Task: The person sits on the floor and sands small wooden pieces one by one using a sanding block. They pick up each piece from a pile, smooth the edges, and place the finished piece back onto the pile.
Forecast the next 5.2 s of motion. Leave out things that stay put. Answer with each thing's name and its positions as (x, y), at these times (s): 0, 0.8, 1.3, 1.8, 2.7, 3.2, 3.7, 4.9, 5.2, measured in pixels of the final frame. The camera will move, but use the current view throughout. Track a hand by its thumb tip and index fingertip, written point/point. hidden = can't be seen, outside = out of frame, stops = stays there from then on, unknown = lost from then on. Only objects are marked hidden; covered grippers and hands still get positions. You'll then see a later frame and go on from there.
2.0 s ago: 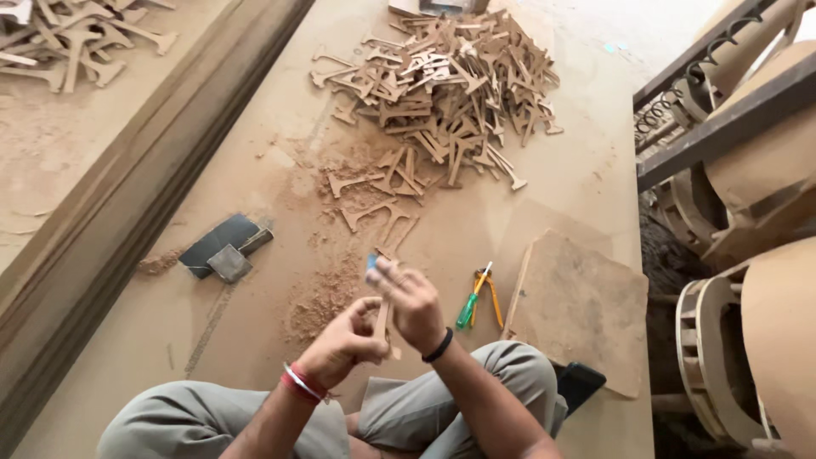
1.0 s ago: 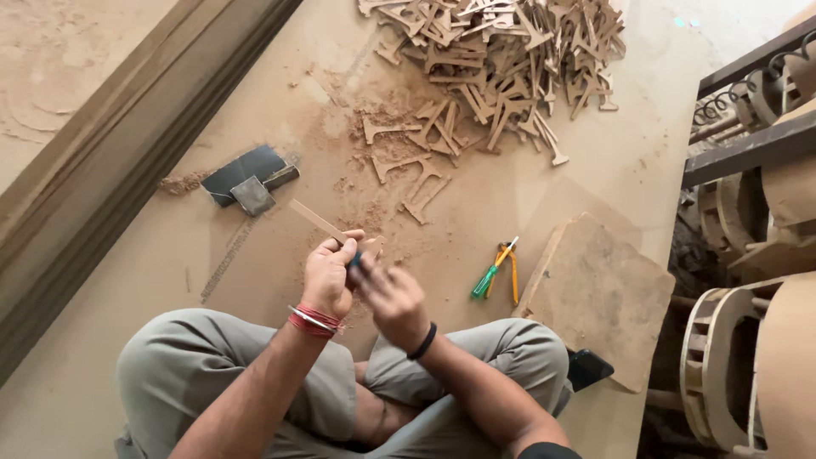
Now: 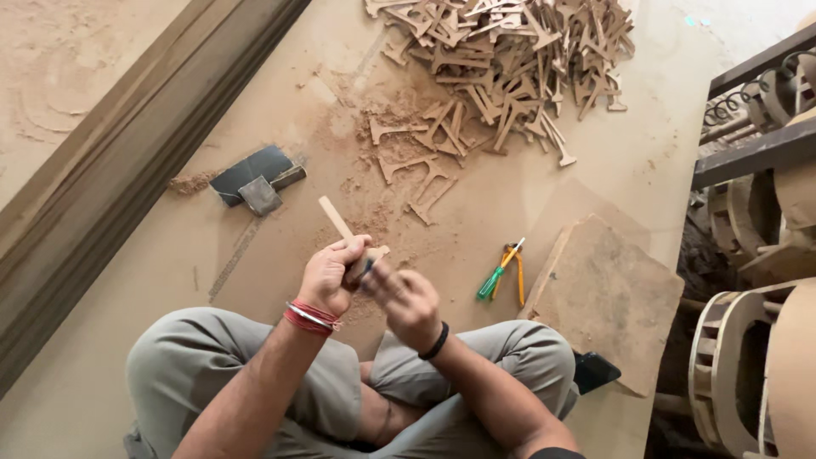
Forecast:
blue-black folded sandpaper: (369, 266) (369, 269) (385, 241) (383, 241) (387, 235) (383, 226) (364, 260) (385, 252) (406, 231)
T-shaped wooden piece: (344, 231) (354, 246) (338, 229) (343, 226) (342, 237) (333, 225) (339, 234) (351, 245) (357, 247)
left hand: (363, 234)/(373, 233) (372, 241)/(379, 239) (359, 234)/(374, 242) (364, 236)/(376, 240) (362, 226)/(372, 227) (352, 216)/(367, 219) (357, 216)/(374, 215) (364, 223)/(380, 229) (364, 229)/(380, 232)
right hand: (384, 284)/(370, 270) (388, 279)/(372, 266) (399, 267)/(381, 247) (399, 268)/(383, 246) (394, 263)/(385, 231) (392, 263)/(372, 239) (386, 275)/(366, 254) (394, 276)/(380, 263) (403, 267)/(393, 252)

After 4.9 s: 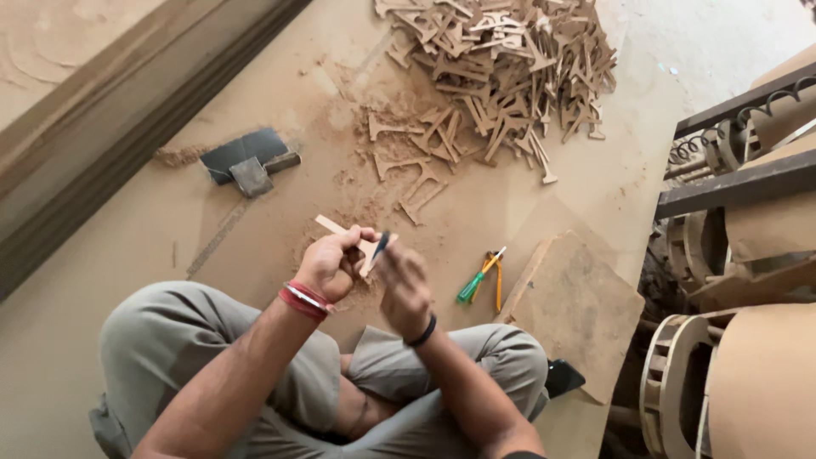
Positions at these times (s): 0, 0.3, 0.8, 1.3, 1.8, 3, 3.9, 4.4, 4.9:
blue-black folded sandpaper: (383, 244) (404, 226) (359, 272) (394, 224) (359, 255) (397, 257) (391, 223) (390, 233) (384, 226)
T-shaped wooden piece: (347, 235) (352, 237) (344, 231) (334, 218) (334, 217) (339, 216) (333, 218) (338, 221) (328, 218)
left hand: (361, 215)/(377, 222) (361, 220)/(376, 224) (355, 224)/(373, 231) (354, 224)/(365, 224) (355, 221)/(363, 222) (356, 215)/(363, 218) (354, 222)/(365, 225) (356, 222)/(361, 222) (349, 220)/(356, 215)
right hand: (389, 268)/(377, 254) (397, 261)/(390, 244) (379, 282)/(367, 272) (391, 271)/(379, 248) (376, 276)/(362, 260) (392, 261)/(387, 232) (398, 261)/(385, 237) (400, 262)/(393, 232) (388, 262)/(379, 236)

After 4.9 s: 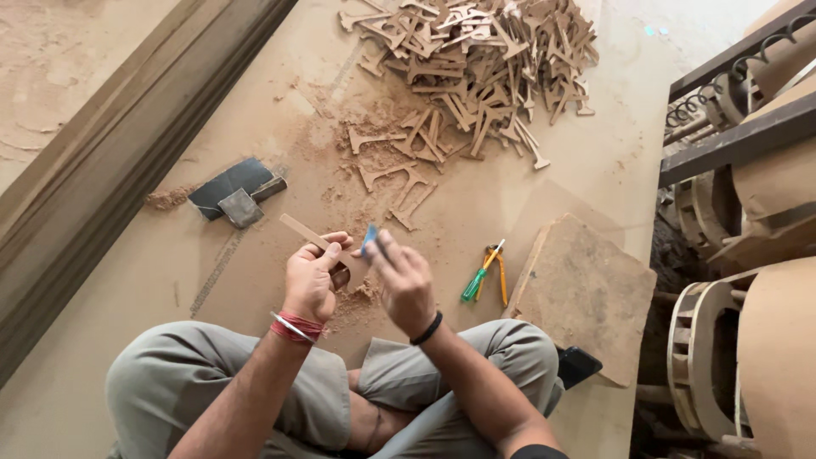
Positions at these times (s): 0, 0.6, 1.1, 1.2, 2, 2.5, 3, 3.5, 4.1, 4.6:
blue-black folded sandpaper: (370, 240) (370, 247) (344, 265) (353, 252) (379, 230) (377, 238) (393, 232) (467, 201) (384, 239) (375, 240)
T-shaped wooden piece: (316, 240) (323, 255) (307, 236) (301, 234) (324, 235) (320, 230) (381, 247) (397, 257) (396, 236) (391, 234)
left hand: (337, 238)/(343, 233) (329, 235)/(333, 229) (329, 227)/(347, 230) (328, 228)/(342, 232) (341, 243)/(356, 243) (338, 238)/(351, 240) (380, 274)/(387, 252) (377, 288)/(386, 265) (369, 264)/(372, 255) (350, 243)/(359, 242)
right hand: (379, 275)/(365, 251) (375, 280)/(365, 250) (358, 290)/(340, 267) (371, 278)/(353, 252) (386, 269)/(368, 242) (383, 273)/(369, 253) (408, 255)/(395, 234) (467, 221)/(462, 192) (396, 266)/(386, 240) (394, 273)/(379, 249)

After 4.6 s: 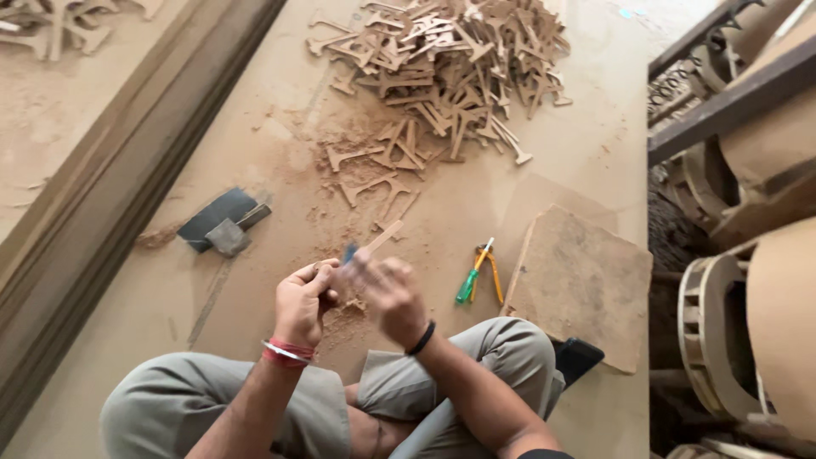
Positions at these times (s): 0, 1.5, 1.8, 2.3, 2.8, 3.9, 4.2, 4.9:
blue-black folded sandpaper: (351, 255) (435, 217) (434, 215) (431, 218) (376, 219) (365, 234) (350, 261) (376, 254)
T-shaped wooden piece: (362, 187) (369, 185) (360, 202) (309, 226) (358, 257) (371, 264) (379, 261) (375, 275)
left hand: (330, 261)/(339, 259) (373, 188)/(364, 166) (366, 199)/(356, 180) (322, 226)/(316, 229) (337, 264)/(348, 264) (337, 277)/(347, 279) (340, 278)/(345, 287) (346, 288)/(349, 282)
right hand: (374, 285)/(355, 264) (444, 228)/(437, 211) (442, 226)/(437, 207) (438, 220)/(430, 198) (385, 255)/(371, 225) (383, 264)/(362, 243) (374, 274)/(354, 253) (392, 277)/(372, 255)

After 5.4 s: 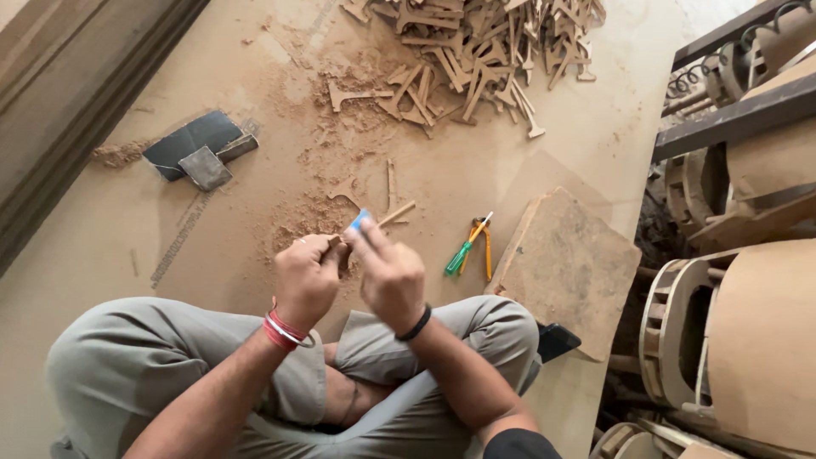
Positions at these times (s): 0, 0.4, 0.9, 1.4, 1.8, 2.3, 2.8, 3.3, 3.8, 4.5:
blue-black folded sandpaper: (360, 223) (357, 212) (370, 197) (371, 208) (387, 196) (391, 190) (353, 214) (417, 172) (374, 202) (392, 187)
T-shaped wooden piece: (370, 227) (354, 222) (359, 227) (364, 224) (360, 223) (355, 226) (364, 219) (364, 218) (362, 223) (365, 228)
left hand: (342, 241)/(343, 247) (327, 232)/(337, 242) (329, 230)/(337, 237) (338, 244)/(345, 228) (341, 242)/(337, 245) (341, 236)/(344, 246) (333, 234)/(338, 240) (331, 236)/(334, 244) (332, 237)/(335, 245) (343, 242)/(348, 248)
right hand: (384, 246)/(367, 216) (375, 237)/(359, 212) (373, 229)/(364, 210) (379, 222)/(375, 206) (393, 230)/(380, 198) (387, 228)/(380, 193) (377, 238)/(361, 212) (403, 218)/(394, 189) (393, 222)/(381, 197) (404, 216)/(390, 190)

